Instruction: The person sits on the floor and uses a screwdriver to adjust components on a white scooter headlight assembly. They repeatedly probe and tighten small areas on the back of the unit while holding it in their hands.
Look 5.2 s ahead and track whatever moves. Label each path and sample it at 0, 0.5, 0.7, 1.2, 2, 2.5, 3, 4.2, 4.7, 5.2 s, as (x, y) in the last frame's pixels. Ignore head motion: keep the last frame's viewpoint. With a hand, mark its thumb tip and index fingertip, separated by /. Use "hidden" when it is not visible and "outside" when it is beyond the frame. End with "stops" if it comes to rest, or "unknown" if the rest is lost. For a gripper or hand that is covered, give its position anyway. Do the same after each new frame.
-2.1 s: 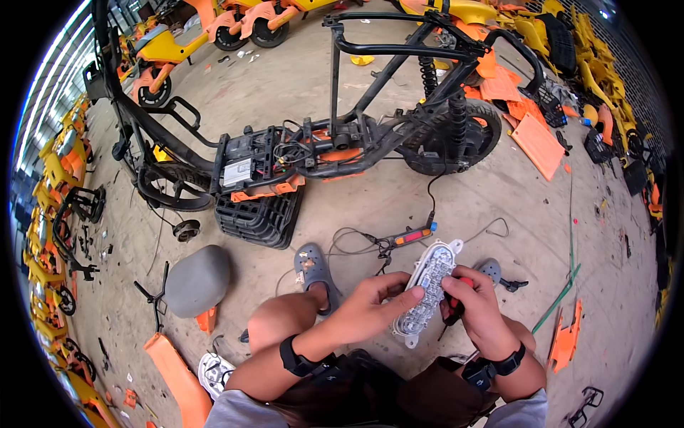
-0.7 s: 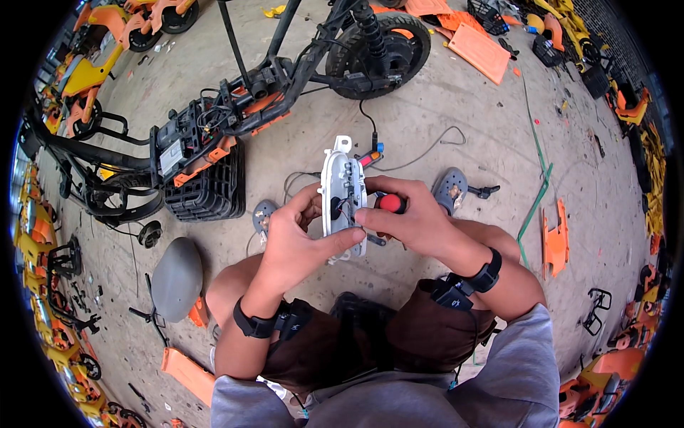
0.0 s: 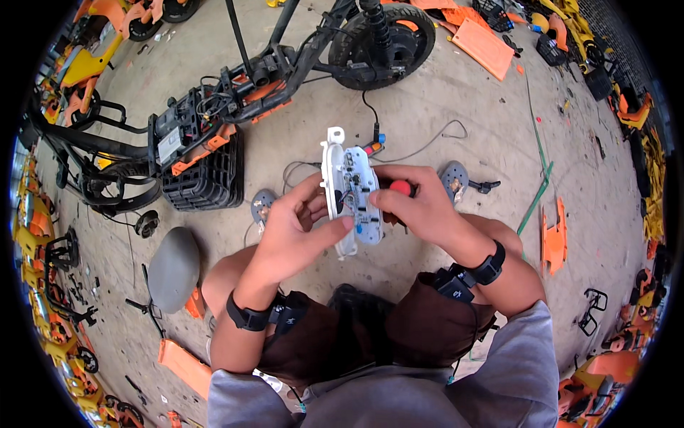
white scooter headlight assembly: (349, 196) (345, 186) (341, 184) (333, 183) (322, 188) (323, 187) (321, 186) (317, 191) stops
red and black screwdriver: (399, 193) (400, 186) (401, 190) (404, 186) (394, 212) (389, 223) (385, 223) (368, 224) (383, 208) (388, 202)
left hand: (351, 226)/(340, 176) (349, 216)/(335, 165) (350, 218)/(335, 164) (349, 215)/(328, 164) (332, 215)/(318, 164) (331, 218)/(319, 167) (338, 220)/(321, 166) (323, 182)/(304, 154) (311, 177)/(302, 162) (312, 174)/(311, 165)
right hand: (371, 197)/(361, 179) (373, 191)/(371, 177) (374, 189)/(375, 177) (376, 182)/(377, 170) (360, 223)/(343, 176) (363, 237)/(345, 177) (354, 236)/(337, 168) (350, 231)/(328, 179) (349, 212)/(346, 170) (351, 211)/(351, 185)

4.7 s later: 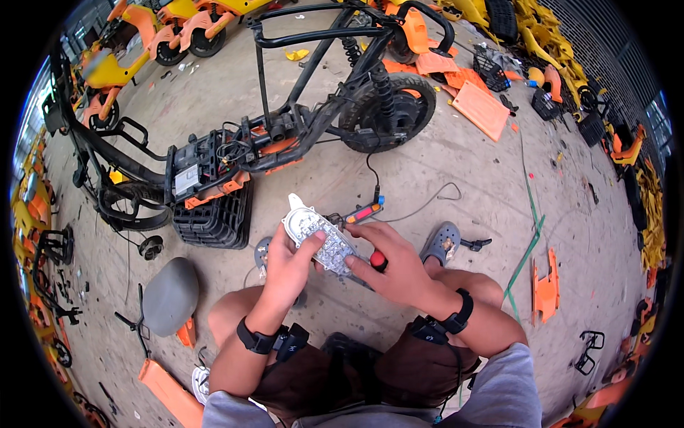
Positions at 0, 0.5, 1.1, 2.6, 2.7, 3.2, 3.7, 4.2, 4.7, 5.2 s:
white scooter headlight assembly: (322, 241) (322, 241) (321, 241) (323, 242) (322, 241) (325, 238) (328, 234) (348, 228) (356, 234) (352, 239)
red and black screwdriver: (378, 260) (383, 255) (377, 267) (380, 266) (380, 266) (380, 261) (385, 258) (400, 243) (404, 249) (399, 244)
left hand: (320, 230)/(313, 216) (322, 227)/(321, 220) (311, 222)/(314, 220) (331, 232)/(316, 221) (331, 233)/(317, 220) (320, 226)/(317, 221) (345, 245)/(329, 216) (352, 257)/(351, 229) (352, 257)/(348, 236) (342, 254)/(338, 245)
right hand: (350, 262)/(350, 226) (352, 262)/(353, 240) (349, 274)/(346, 233) (353, 275)/(347, 233) (353, 273)/(348, 232) (353, 270)/(351, 228) (353, 267)/(359, 227) (369, 252)/(369, 223) (375, 248)/(372, 231) (368, 248)/(363, 226)

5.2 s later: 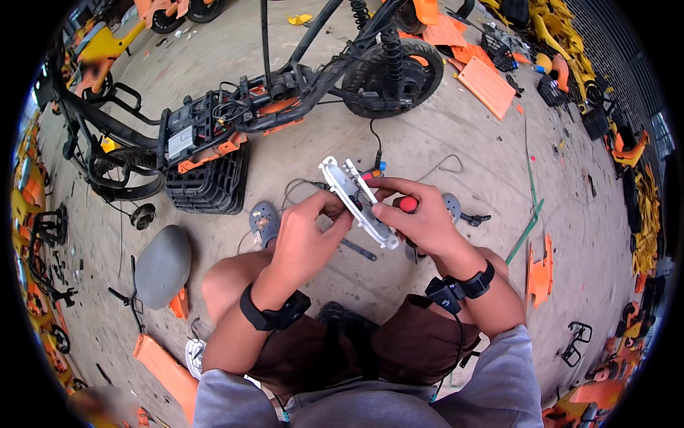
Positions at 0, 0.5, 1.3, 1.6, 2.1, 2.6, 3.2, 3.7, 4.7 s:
white scooter headlight assembly: (357, 201) (355, 201) (361, 200) (360, 198) (361, 217) (359, 214) (361, 225) (354, 228) (366, 192)
left hand: (346, 217)/(342, 207) (338, 215)/(344, 201) (342, 214)/(347, 196) (342, 216)/(346, 201) (360, 235)/(364, 201) (353, 207)/(359, 202) (357, 185)/(368, 208) (349, 182)/(362, 213) (367, 207)/(362, 173)
right hand: (375, 211)/(369, 188) (370, 217)/(367, 185) (364, 215)/(370, 188) (367, 223)/(375, 187) (367, 231)/(371, 201) (369, 232)/(376, 194) (372, 229)/(380, 192) (372, 236)/(373, 197) (367, 226)/(381, 165)

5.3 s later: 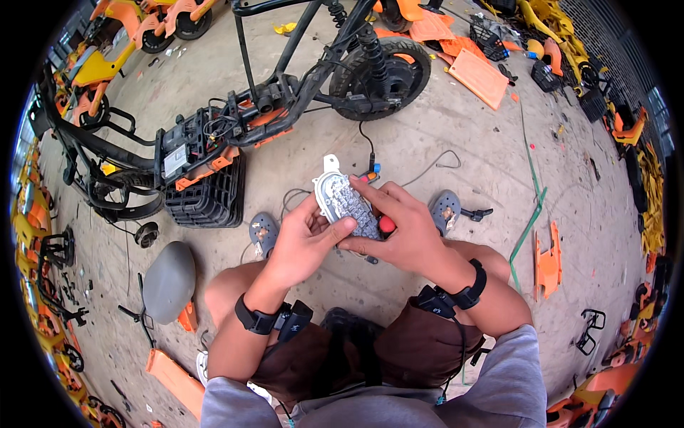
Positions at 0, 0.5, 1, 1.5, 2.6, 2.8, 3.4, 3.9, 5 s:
white scooter headlight assembly: (344, 205) (329, 208) (323, 206) (324, 205) (319, 207) (321, 208) (317, 211) (309, 215) (318, 197)
red and black screwdriver: (386, 226) (388, 231) (380, 227) (382, 222) (374, 231) (375, 232) (368, 234) (351, 237) (352, 226)
left hand: (354, 221)/(348, 190) (339, 212)/(331, 183) (333, 208)/(325, 172) (331, 204)/(326, 180) (322, 199)/(321, 182) (325, 200)/(322, 181) (324, 203)/(322, 185) (310, 210)/(304, 189) (311, 206)/(323, 196)
right hand: (348, 247)/(354, 177) (351, 232)/(354, 192) (346, 237)/(353, 203) (345, 237)/(355, 209) (341, 242)/(345, 229) (341, 241)/(346, 230) (335, 245)/(341, 236) (322, 252)/(336, 247) (326, 234)/(335, 232)

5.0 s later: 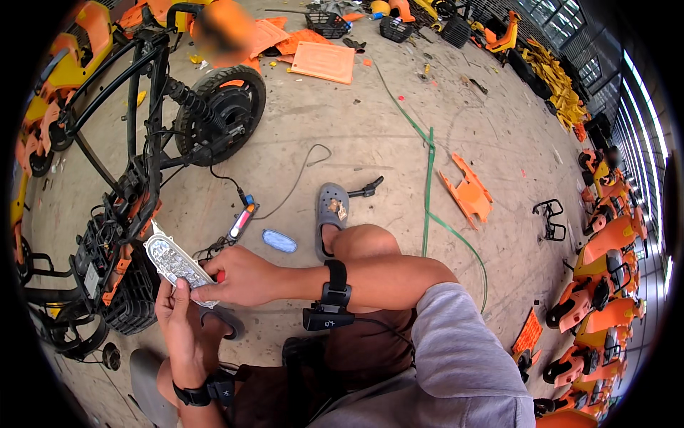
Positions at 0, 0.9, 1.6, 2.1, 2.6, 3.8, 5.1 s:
white scooter headlight assembly: (180, 267) (203, 273) (207, 272) (204, 240) stops
red and black screwdriver: (220, 277) (243, 263) (248, 268) (251, 267) (247, 267) stops
left hand: (177, 279)/(186, 264) (206, 286)/(203, 271) (206, 282)/(208, 266) (198, 284)/(195, 259) (194, 280)/(191, 261) (190, 276)/(190, 264) (197, 279)/(196, 272)
right hand: (200, 297)/(213, 289) (202, 266)/(212, 256) (205, 258)/(218, 258) (213, 212)/(226, 227) (211, 220)/(221, 229) (210, 218)/(222, 226) (208, 226)/(220, 233)

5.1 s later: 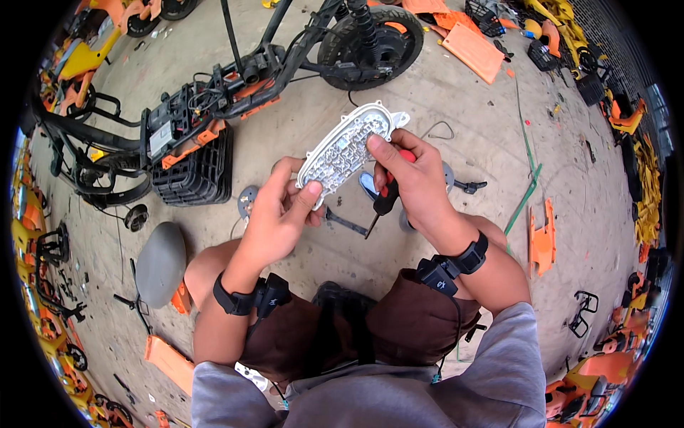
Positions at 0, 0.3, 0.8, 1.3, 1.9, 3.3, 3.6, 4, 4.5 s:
white scooter headlight assembly: (346, 152) (343, 164) (335, 182) (326, 184) (320, 190) (315, 186) (317, 192) (315, 194) (312, 182)
red and black screwdriver: (388, 194) (391, 189) (388, 181) (376, 184) (372, 186) (356, 184) (359, 185) (359, 186) (385, 163)
left hand: (320, 184)/(317, 175) (323, 180)/(310, 143) (332, 182)/(326, 153) (325, 178)/(321, 160) (321, 177)/(318, 158) (315, 186)/(314, 168) (314, 190)/(310, 173) (315, 193)/(315, 176) (318, 184)/(320, 179)
right hand: (372, 138)/(371, 151) (358, 153)/(363, 158) (345, 180)/(356, 169) (333, 199)/(346, 171) (335, 198)/(339, 176) (331, 193)/(336, 180) (330, 196)/(335, 177) (328, 196)/(330, 177) (356, 165)/(365, 140)

